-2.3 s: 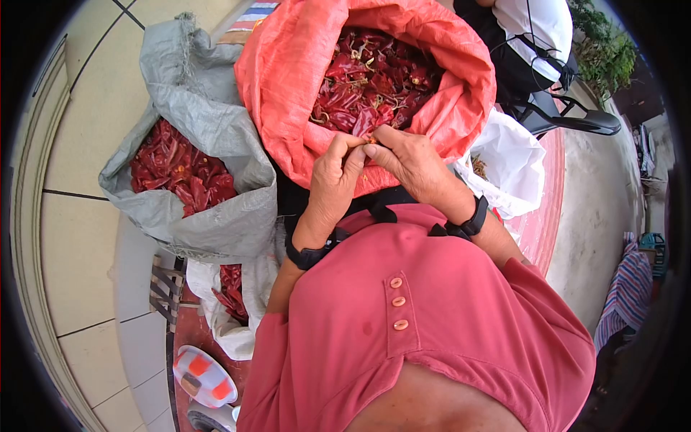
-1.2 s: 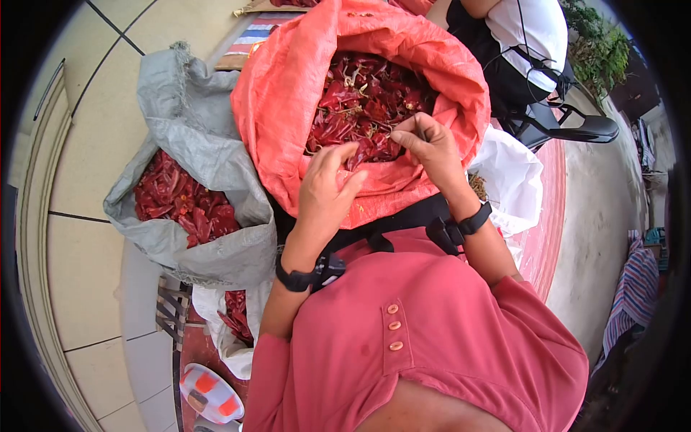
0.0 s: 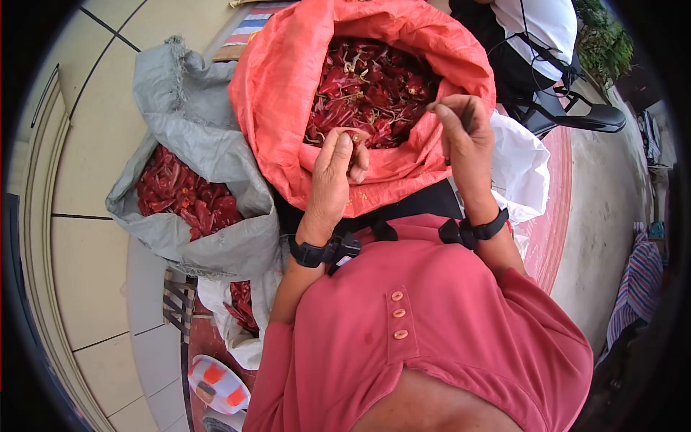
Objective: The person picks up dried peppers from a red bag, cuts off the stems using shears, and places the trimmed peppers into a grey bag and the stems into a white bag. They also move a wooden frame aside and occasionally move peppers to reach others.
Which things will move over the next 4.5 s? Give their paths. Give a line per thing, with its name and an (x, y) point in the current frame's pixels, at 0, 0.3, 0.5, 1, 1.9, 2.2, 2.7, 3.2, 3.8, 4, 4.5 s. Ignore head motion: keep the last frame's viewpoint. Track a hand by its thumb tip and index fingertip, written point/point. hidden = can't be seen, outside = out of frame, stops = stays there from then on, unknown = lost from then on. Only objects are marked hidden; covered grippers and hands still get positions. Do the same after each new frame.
small metal shears with blue handle: hidden hidden hidden (403, 140) (390, 151) (390, 151) (390, 157) (387, 158) (426, 154) (415, 155) (389, 160)
dried red pepper: (355, 149) (363, 155) (366, 154) (364, 159) (372, 168) (374, 169) (377, 164) (374, 170) (363, 176) stops
left hand: (344, 133)/(365, 140) (355, 137)/(371, 147) (359, 140)/(369, 143) (362, 141)/(361, 134) (368, 151)/(368, 146) (370, 153)/(375, 144) (367, 158)/(372, 148) (371, 162)/(375, 150) (362, 162)/(371, 161) (362, 160)/(371, 158) (363, 160)/(365, 155)
right hand: (442, 108)/(443, 104) (483, 120)/(487, 114) (498, 130)/(506, 126) (391, 154)/(397, 143) (381, 163)/(394, 159) (382, 161)/(391, 160) (380, 168)/(392, 160) (380, 169)/(396, 167) (429, 127)/(409, 151) (399, 161)/(397, 149) (380, 169)/(393, 156)

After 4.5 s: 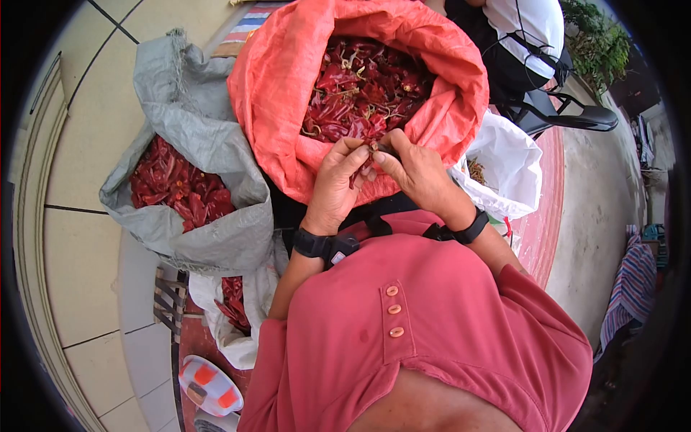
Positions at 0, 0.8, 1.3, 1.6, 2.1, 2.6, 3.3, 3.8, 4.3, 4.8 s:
small metal shears with blue handle: (385, 149) (369, 128) (362, 118) (391, 119) (426, 115) (434, 107) (416, 121) (406, 127) (406, 122) (397, 136)
dried red pepper: hidden hidden hidden (365, 125) hidden hidden (378, 127) (375, 128) (376, 141) (375, 148)
left hand: (360, 149)/(362, 144) (356, 152)/(358, 148) (215, 170)/(194, 152) (340, 144)/(333, 121) (377, 136)/(370, 123) (366, 128)/(364, 125) (396, 140)/(384, 112) (389, 132)/(391, 124) (384, 149)/(372, 149) (375, 158)/(370, 148)
right hand: (377, 157)/(389, 146) (407, 122)/(407, 129) (369, 127)/(364, 112) (387, 121)/(381, 106) (413, 112)/(411, 108) (416, 99)/(412, 103) (392, 117)/(386, 109) (384, 121)/(382, 111) (383, 120)/(383, 122) (382, 127)/(381, 131)

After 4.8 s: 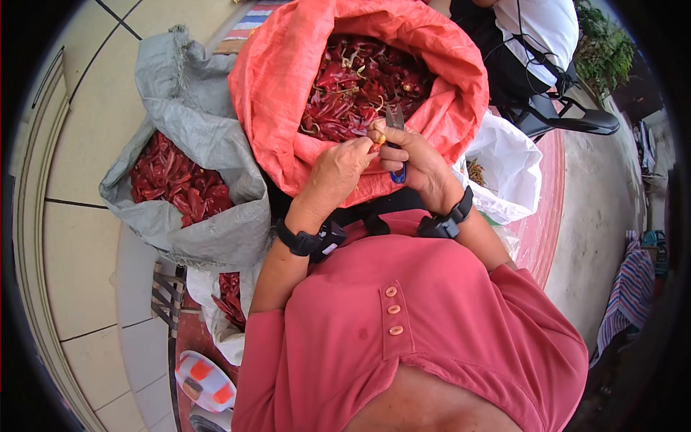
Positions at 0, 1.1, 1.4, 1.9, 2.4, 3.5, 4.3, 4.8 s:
small metal shears with blue handle: (395, 135) (389, 95) (400, 96) (391, 114) (390, 131) (388, 130) (420, 120) (415, 130)
dried red pepper: hidden (369, 111) (368, 115) (358, 131) (358, 142) (347, 124) (316, 141) (211, 183)
pepper stem: hidden hidden hidden hidden (367, 133) (355, 115) (396, 112) hidden
left hand: (372, 157)/(368, 147) (352, 162)/(356, 153) (360, 146)/(355, 122) (362, 132)/(358, 124) (362, 145)/(357, 138) (344, 111)/(351, 125) (300, 121)/(314, 127) (190, 180)/(181, 181)
right hand: (380, 125)/(379, 129) (379, 102)/(385, 92) (377, 103)/(378, 96) (365, 125)/(362, 122) (370, 119)/(359, 127) (363, 118)/(367, 116) (409, 99)/(398, 105) (488, 134)/(487, 124)

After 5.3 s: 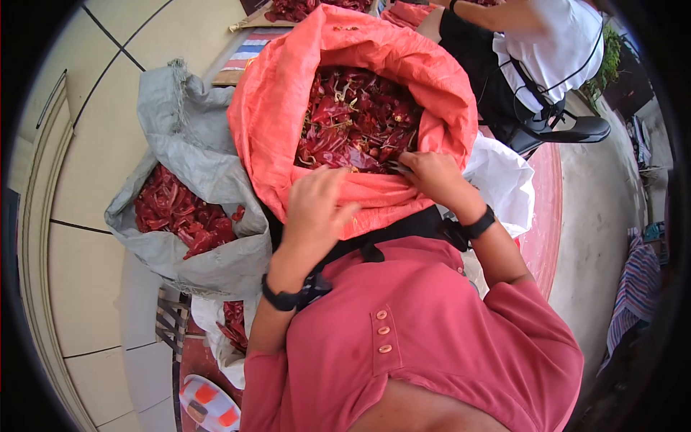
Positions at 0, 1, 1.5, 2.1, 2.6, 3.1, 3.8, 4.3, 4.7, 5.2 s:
small metal shears with blue handle: (402, 170) hidden hidden hidden hidden hidden hidden (417, 166) (381, 157) (389, 157)
left hand: (353, 204)/(343, 171) (430, 166)/(440, 141) (449, 154)/(461, 124) (427, 150)/(446, 128) (415, 143)/(414, 128) (383, 129)/(375, 117) (311, 113)/(301, 119) (324, 113)/(314, 106) (318, 141)/(308, 114) (369, 149)/(359, 121)
right hand: (404, 168)/(406, 163) (427, 177)/(423, 173) (419, 177)/(416, 170) (420, 177)/(419, 173) (426, 175)/(422, 175) (430, 177)/(427, 177) (429, 177)/(425, 179) (404, 170)/(405, 155) (372, 168)/(374, 141) (369, 160)/(368, 127)

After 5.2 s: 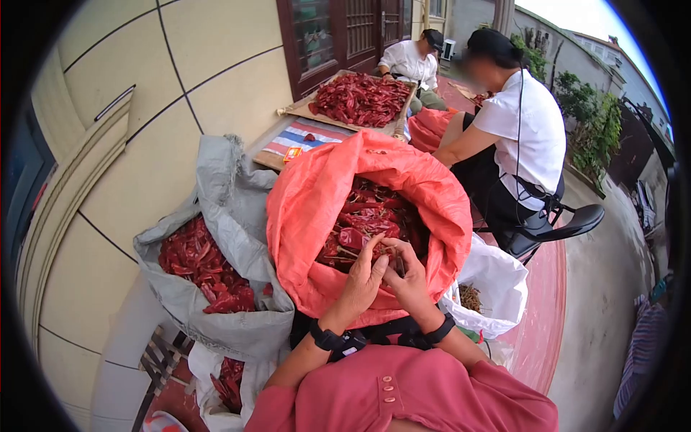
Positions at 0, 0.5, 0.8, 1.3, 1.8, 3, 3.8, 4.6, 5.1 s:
small metal shears with blue handle: (398, 265) (404, 258) (402, 260) (399, 264) (408, 256) hidden (423, 258) (414, 267) (411, 266)
dried red pepper: hidden hidden hidden hidden hidden hidden (400, 240) (386, 268) (380, 277)
left hand: (384, 258)/(379, 234) (384, 270)/(374, 241) (383, 276)/(380, 269) (383, 277)/(379, 271) (380, 266)/(381, 261) (240, 276)/(228, 254) (374, 260)/(367, 241) (402, 275)/(392, 251) (385, 277)/(386, 267)
right hand: (383, 265)/(385, 240) (383, 260)/(381, 251) (379, 263)/(379, 256) (386, 253)/(387, 260) (390, 248)/(390, 251) (451, 261)/(453, 255) (411, 253)/(408, 260) (391, 267)/(389, 260) (384, 273)/(385, 267)

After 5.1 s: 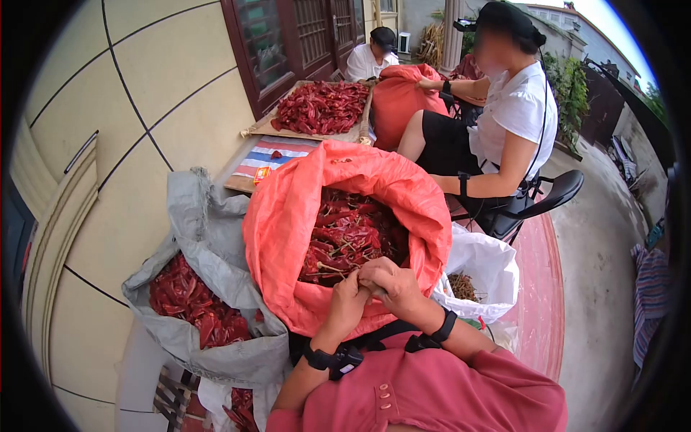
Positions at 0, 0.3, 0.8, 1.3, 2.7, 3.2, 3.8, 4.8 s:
small metal shears with blue handle: (392, 272) (390, 271) (443, 248) hidden hidden (404, 253) hidden (390, 269)
dried red pepper: (364, 287) (363, 280) (325, 290) hidden hidden hidden hidden hidden
pepper stem: hidden (370, 276) (425, 246) hidden hidden hidden hidden hidden
pepper stem: hidden hidden hidden hidden (348, 248) (386, 247) hidden hidden
left hand: (369, 286)/(368, 276) (374, 281)/(367, 273) (335, 291)/(327, 279) (237, 291)/(225, 276) (359, 264)/(354, 249) (369, 270)/(362, 254) (224, 291)/(206, 278) (369, 276)/(360, 254)
right hand: (366, 283)/(366, 278) (374, 266)/(373, 270) (434, 237)/(428, 241) (425, 261)/(425, 252) (363, 255)/(363, 251) (392, 238)/(388, 246) (418, 260)/(419, 253) (373, 264)/(372, 262)

